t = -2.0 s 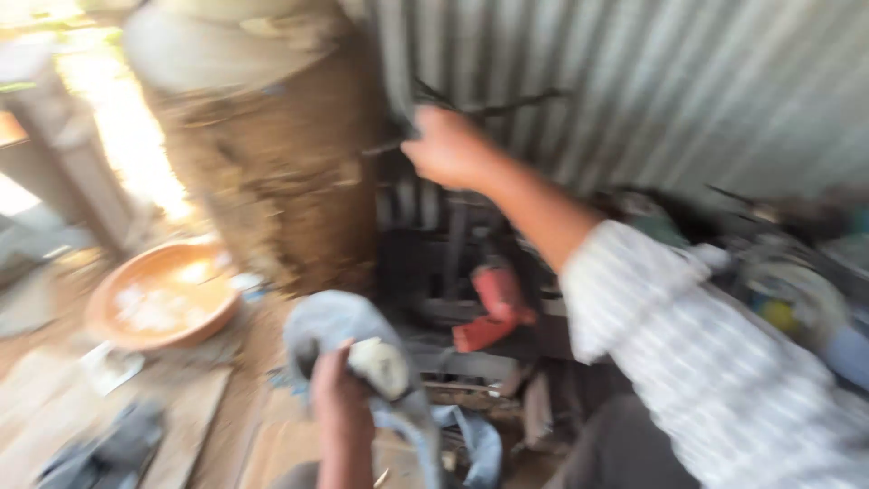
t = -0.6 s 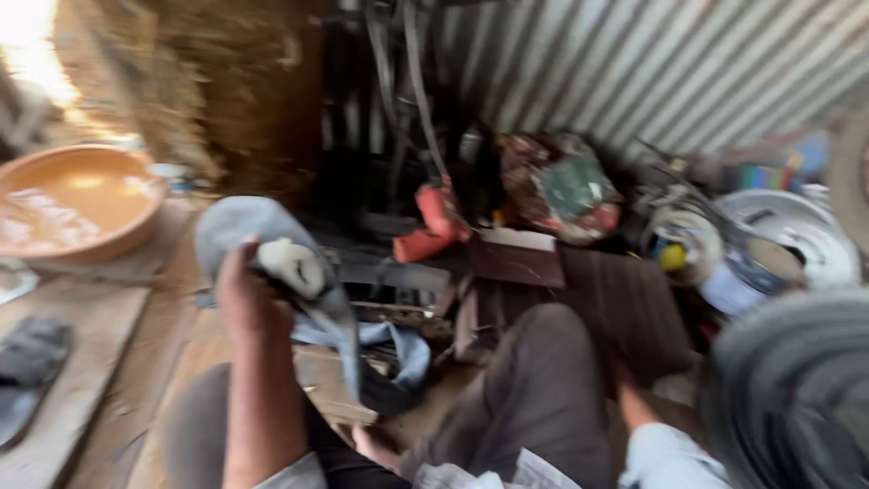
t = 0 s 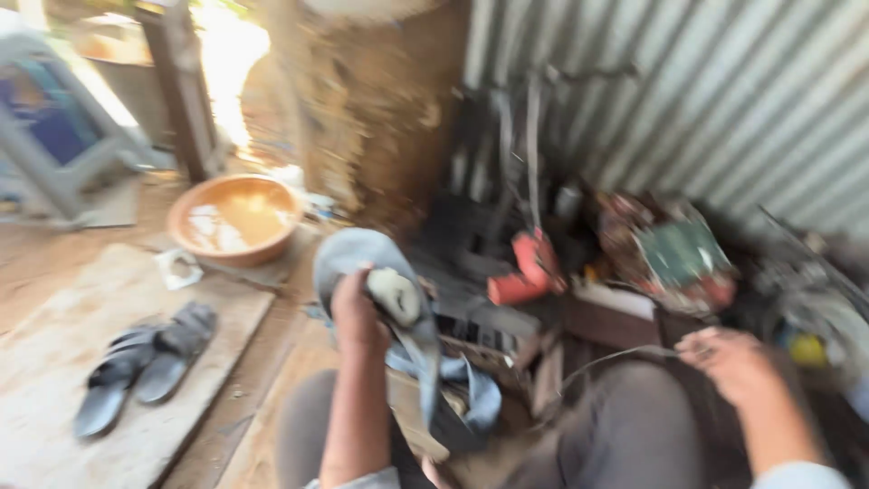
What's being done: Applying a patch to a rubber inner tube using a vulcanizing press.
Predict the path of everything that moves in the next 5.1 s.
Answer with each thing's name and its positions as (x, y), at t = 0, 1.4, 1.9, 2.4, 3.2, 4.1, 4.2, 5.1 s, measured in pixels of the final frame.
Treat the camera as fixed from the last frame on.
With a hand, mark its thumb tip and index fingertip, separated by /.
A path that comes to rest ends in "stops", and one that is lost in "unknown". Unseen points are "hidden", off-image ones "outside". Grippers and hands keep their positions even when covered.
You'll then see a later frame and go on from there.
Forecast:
grey rubber inner tube with patch: (394, 285) (342, 291) (349, 281) (349, 291) (357, 293) (369, 289) (374, 288) (401, 274)
grey electrical power cord: (611, 359) hidden hidden (536, 128) (576, 192) (476, 123) stops
left hand: (361, 265)/(366, 269) (344, 299)/(348, 297) (347, 292)/(352, 290) (340, 293)/(348, 286) (338, 292)/(346, 286) (352, 298)/(356, 292) (358, 289)/(362, 291) (401, 295)/(399, 270)

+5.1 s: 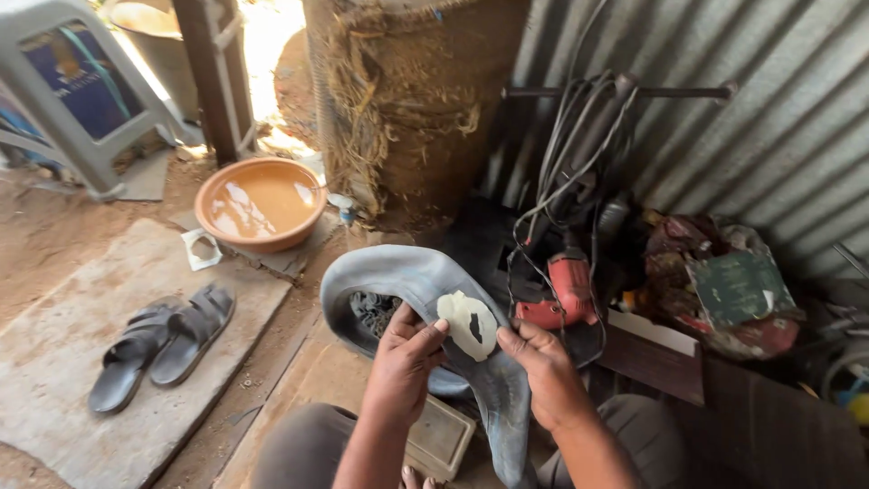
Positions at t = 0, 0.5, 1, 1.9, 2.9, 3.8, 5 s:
grey rubber inner tube with patch: (445, 296) (447, 291) (391, 278) (37, 478) (59, 453) outside (14, 472)
left hand: (445, 321)/(444, 290) (444, 335)/(440, 291) (355, 338)/(318, 272) outside/(61, 466) outside/(98, 464) outside outside/(91, 484)
right hand: (506, 332)/(486, 324) (508, 331)/(492, 312) (495, 368)/(494, 349) (183, 450)/(162, 392) (181, 439)/(171, 395) outside/(54, 476) outside/(101, 471)

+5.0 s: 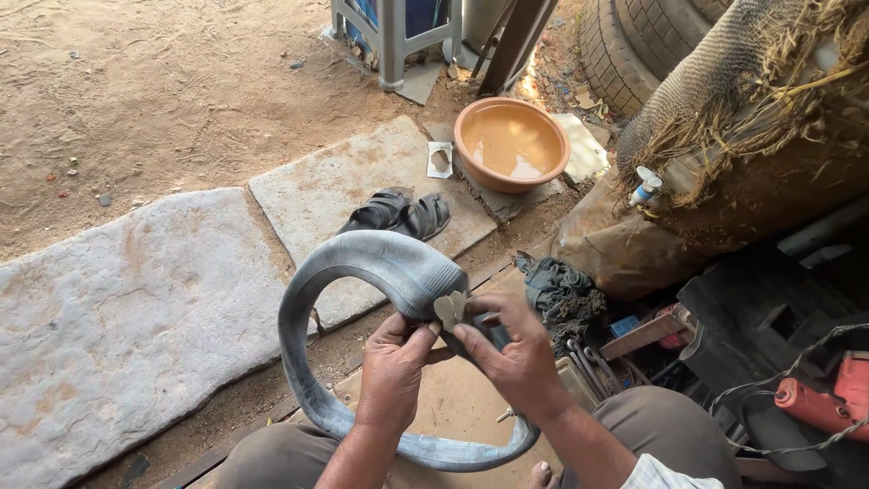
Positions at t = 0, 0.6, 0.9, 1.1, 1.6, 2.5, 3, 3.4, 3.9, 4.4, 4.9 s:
grey rubber inner tube with patch: (414, 274) (440, 295) (439, 301) (435, 300) (435, 300) (428, 300) (442, 296) (443, 299) (442, 303) stops
left hand: (434, 322)/(441, 310) (442, 337)/(437, 341) (429, 332)/(436, 331) (432, 335)/(442, 328) (440, 340)/(448, 327) (436, 330)/(436, 338) (432, 341)/(432, 341) (430, 330)/(434, 332) (437, 334)/(443, 329) (438, 340)/(448, 334) (443, 340)/(451, 338)
right hand: (458, 333)/(469, 306) (480, 310)/(466, 308) (471, 315)/(458, 315) (469, 319)/(456, 320) (462, 322)/(448, 320) (453, 327)/(444, 323) (476, 314)/(466, 313) (476, 311)/(466, 310) (464, 321)/(450, 320) (452, 332)/(440, 328) (448, 335)/(443, 324)

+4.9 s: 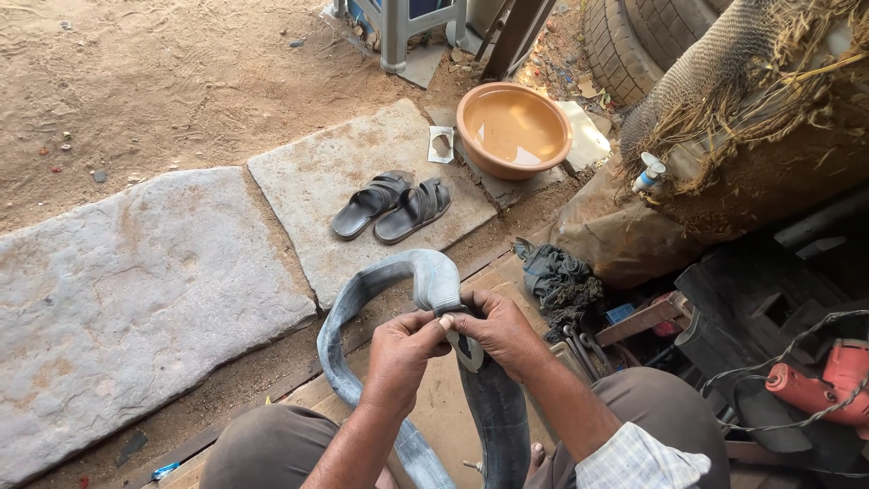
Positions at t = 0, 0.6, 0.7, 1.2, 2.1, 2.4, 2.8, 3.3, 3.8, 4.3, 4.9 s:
grey rubber inner tube with patch: (436, 287) (434, 286) (433, 287) (438, 283) (428, 278) (397, 252) (361, 270) (388, 285) (404, 276) (398, 282) (387, 288)
left hand: (443, 322)/(450, 320) (436, 318)/(434, 321) (436, 318)/(436, 321) (432, 318)/(434, 319) (405, 286)/(427, 294) (345, 268)/(377, 261) (319, 283)/(342, 260) (396, 290)/(418, 284) (425, 311)/(424, 332) (436, 304)/(446, 298) (432, 302)/(431, 296)
right hand: (448, 317)/(442, 306) (449, 315)/(443, 304) (450, 315)/(444, 304) (458, 307)/(454, 302) (480, 295)/(475, 272) (439, 330)/(462, 299) (508, 281)/(526, 230) (447, 331)/(459, 264) (454, 320)/(463, 263) (453, 316)/(457, 294) (454, 317)/(458, 296)

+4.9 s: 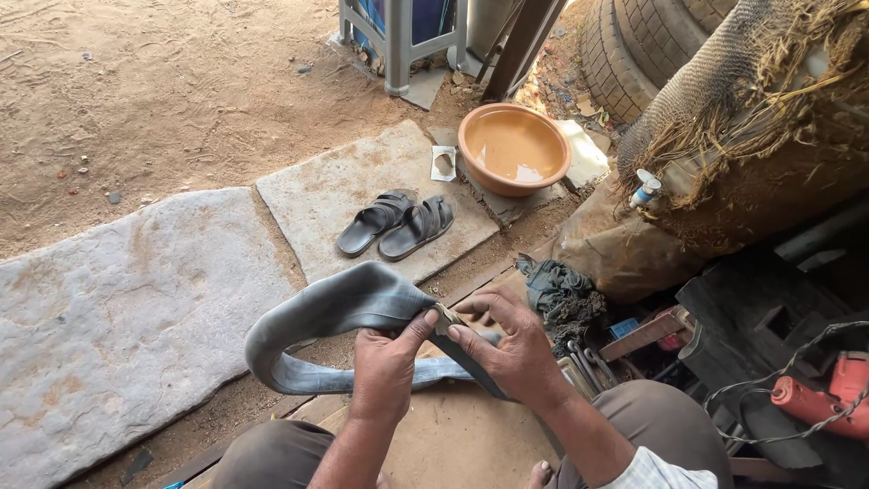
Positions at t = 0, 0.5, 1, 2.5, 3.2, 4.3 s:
grey rubber inner tube with patch: (387, 302) (389, 303) (390, 303) (396, 301) (396, 298) (407, 287)
right hand: (453, 330)/(457, 309) (457, 328)/(458, 320) (468, 319)/(468, 318) (464, 324)/(463, 324) (493, 291)/(491, 285) (446, 345)/(458, 293)

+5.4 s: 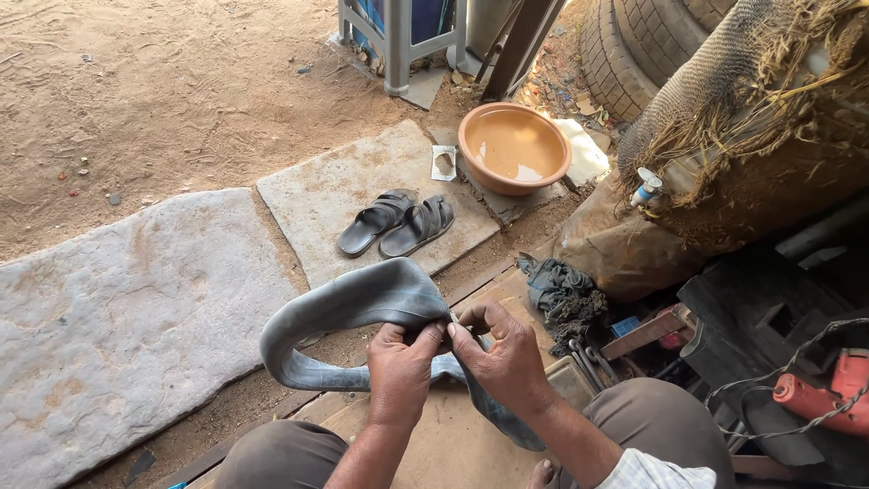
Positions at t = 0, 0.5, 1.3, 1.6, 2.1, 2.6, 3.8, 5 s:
left hand: (438, 320)/(439, 318) (443, 325)/(445, 318) (431, 325)/(434, 309) (429, 324)/(429, 308) (413, 313)/(424, 313) (429, 317)/(432, 311) (438, 325)/(437, 326) (441, 325)/(440, 328)
right hand: (453, 331)/(460, 326) (462, 331)/(466, 323) (483, 303)/(479, 304) (516, 283)/(516, 262) (451, 337)/(455, 318) (446, 335)/(442, 322) (466, 328)/(447, 330) (454, 329)/(451, 326)

